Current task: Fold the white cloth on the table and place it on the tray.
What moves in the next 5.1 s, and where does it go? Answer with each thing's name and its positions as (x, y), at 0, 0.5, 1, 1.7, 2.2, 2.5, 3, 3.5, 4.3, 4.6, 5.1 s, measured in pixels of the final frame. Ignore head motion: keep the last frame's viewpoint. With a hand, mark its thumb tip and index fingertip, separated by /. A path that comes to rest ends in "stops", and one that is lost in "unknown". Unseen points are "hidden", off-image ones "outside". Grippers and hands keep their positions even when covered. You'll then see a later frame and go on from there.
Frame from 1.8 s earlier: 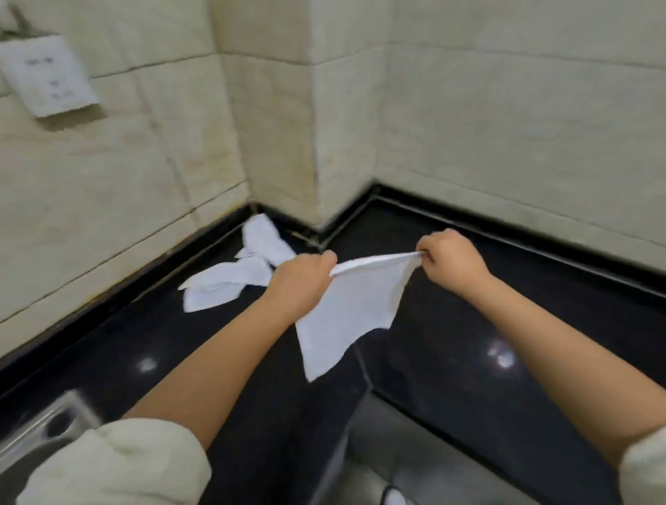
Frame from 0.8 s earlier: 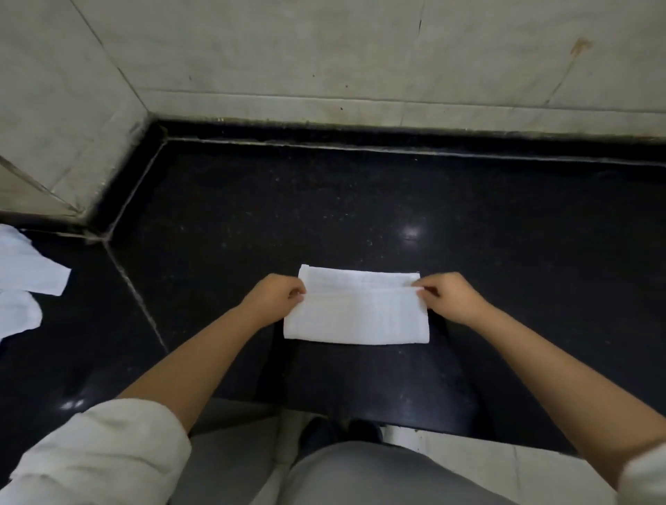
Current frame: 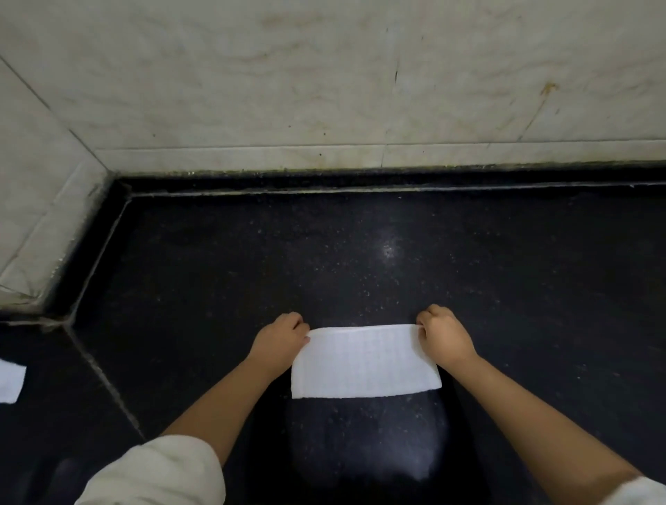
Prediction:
white cloth: (364, 361) (364, 363) (364, 362) (361, 340) (357, 341) (362, 341) (353, 338) (319, 336) (324, 343) (323, 339) (317, 336)
left hand: (299, 367)/(299, 351) (309, 326)/(308, 313) (289, 374)/(297, 353) (278, 333)/(286, 326) (292, 384)/(293, 370) (321, 339)/(314, 313) (318, 331)/(306, 302) (237, 359)/(227, 343) (311, 328)/(307, 298) (312, 331)/(305, 300) (307, 380)/(303, 353)
right hand: (429, 324)/(420, 321) (427, 325)/(418, 321) (427, 322)/(418, 317) (431, 313)/(419, 310) (424, 396)/(419, 379) (422, 357)/(437, 362) (403, 338)/(406, 345) (308, 369)/(299, 368) (345, 305)/(332, 297) (349, 306)/(348, 292) (339, 369)/(334, 369)

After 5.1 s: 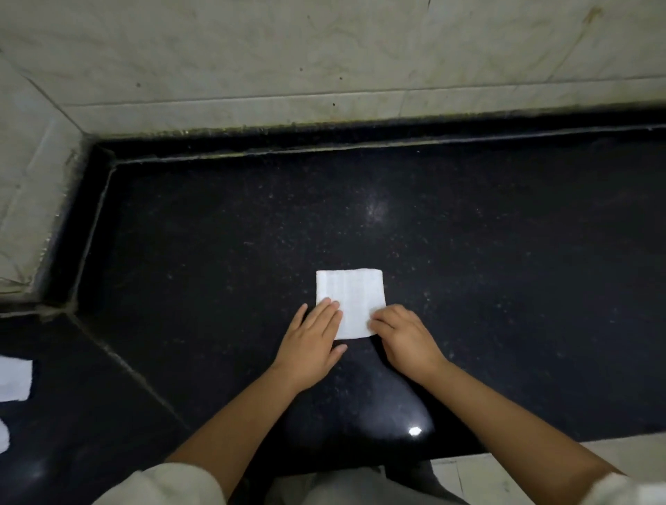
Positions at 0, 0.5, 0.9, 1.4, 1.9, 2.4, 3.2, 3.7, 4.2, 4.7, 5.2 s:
white cloth: (351, 302) (539, 349) outside outside outside outside outside hidden hidden hidden hidden
left hand: (343, 347)/(334, 321) (482, 337)/(481, 333) outside outside outside outside outside unknown
right hand: (379, 333)/(370, 334) (574, 344)/(547, 332) outside outside outside outside outside unknown

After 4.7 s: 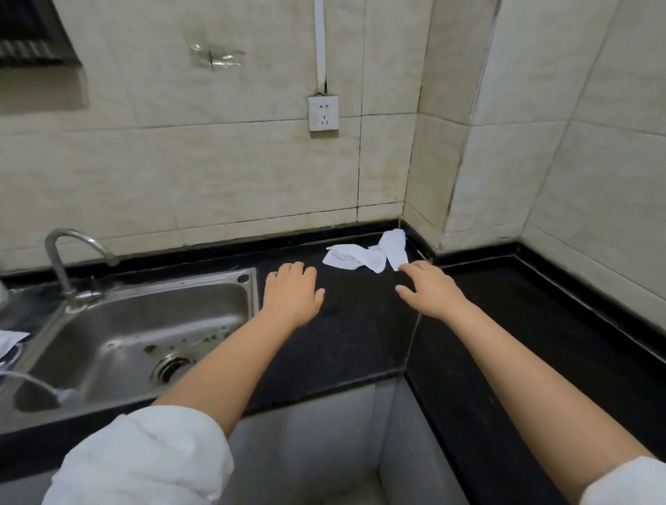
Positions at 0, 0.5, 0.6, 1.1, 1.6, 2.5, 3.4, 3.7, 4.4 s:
white cloth: (354, 257) (354, 257) (354, 257) (352, 255) (385, 284) (604, 364) (556, 423) (549, 428) (546, 427)
left hand: (322, 285)/(310, 270) (330, 256)/(325, 250) (330, 257)/(325, 252) (341, 257)/(338, 248) (383, 273)/(381, 279) (568, 320)/(570, 319) (505, 398)/(506, 394) (500, 381)/(510, 392) (516, 369)/(505, 368)
right hand: (397, 285)/(399, 265) (365, 264)/(371, 261) (363, 264)/(368, 261) (366, 261)/(367, 266) (397, 264)/(392, 263) outside (581, 491)/(575, 496) (595, 492)/(582, 488) (642, 490)/(623, 484)

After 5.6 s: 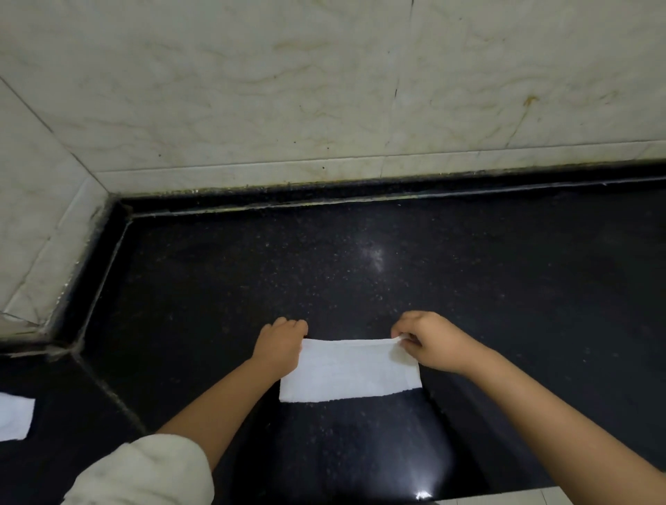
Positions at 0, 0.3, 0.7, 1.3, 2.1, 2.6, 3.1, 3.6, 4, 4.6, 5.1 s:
white cloth: (350, 369) (370, 311) (360, 366) (359, 365) (314, 371) (323, 367) outside outside outside outside outside
left hand: (300, 335)/(306, 325) (306, 318)/(297, 319) (310, 422)/(301, 414) (319, 371)/(298, 339) (253, 408)/(249, 385) (331, 438)/(327, 409) outside/(638, 410) outside outside outside outside
right hand: (403, 334)/(389, 333) (443, 302)/(434, 296) (432, 404)/(431, 391) (425, 367)/(428, 374) (309, 403)/(309, 393) (365, 395)/(359, 394) outside outside outside outside outside

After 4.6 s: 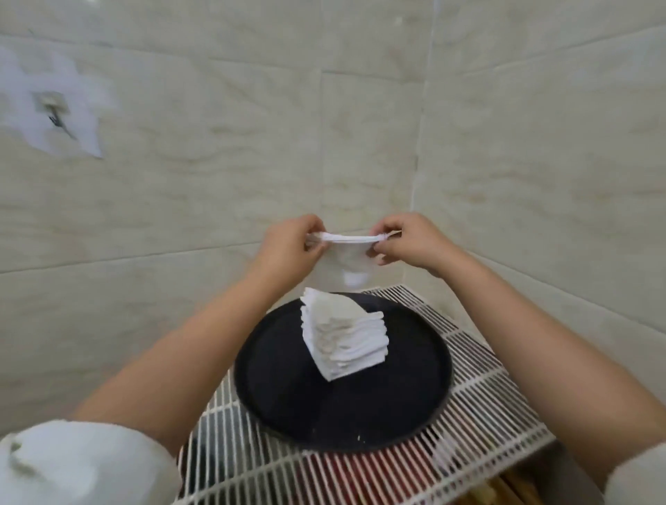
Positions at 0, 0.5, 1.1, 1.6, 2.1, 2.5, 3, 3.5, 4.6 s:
white cloth: (351, 258) (357, 299) (345, 327) hidden hidden hidden hidden hidden hidden
left hand: (320, 240)/(322, 238) (343, 318)/(337, 307) (75, 438)/(56, 409) unknown
right hand: (380, 248)/(370, 247) (377, 317)/(366, 318) (185, 400)/(173, 356) unknown

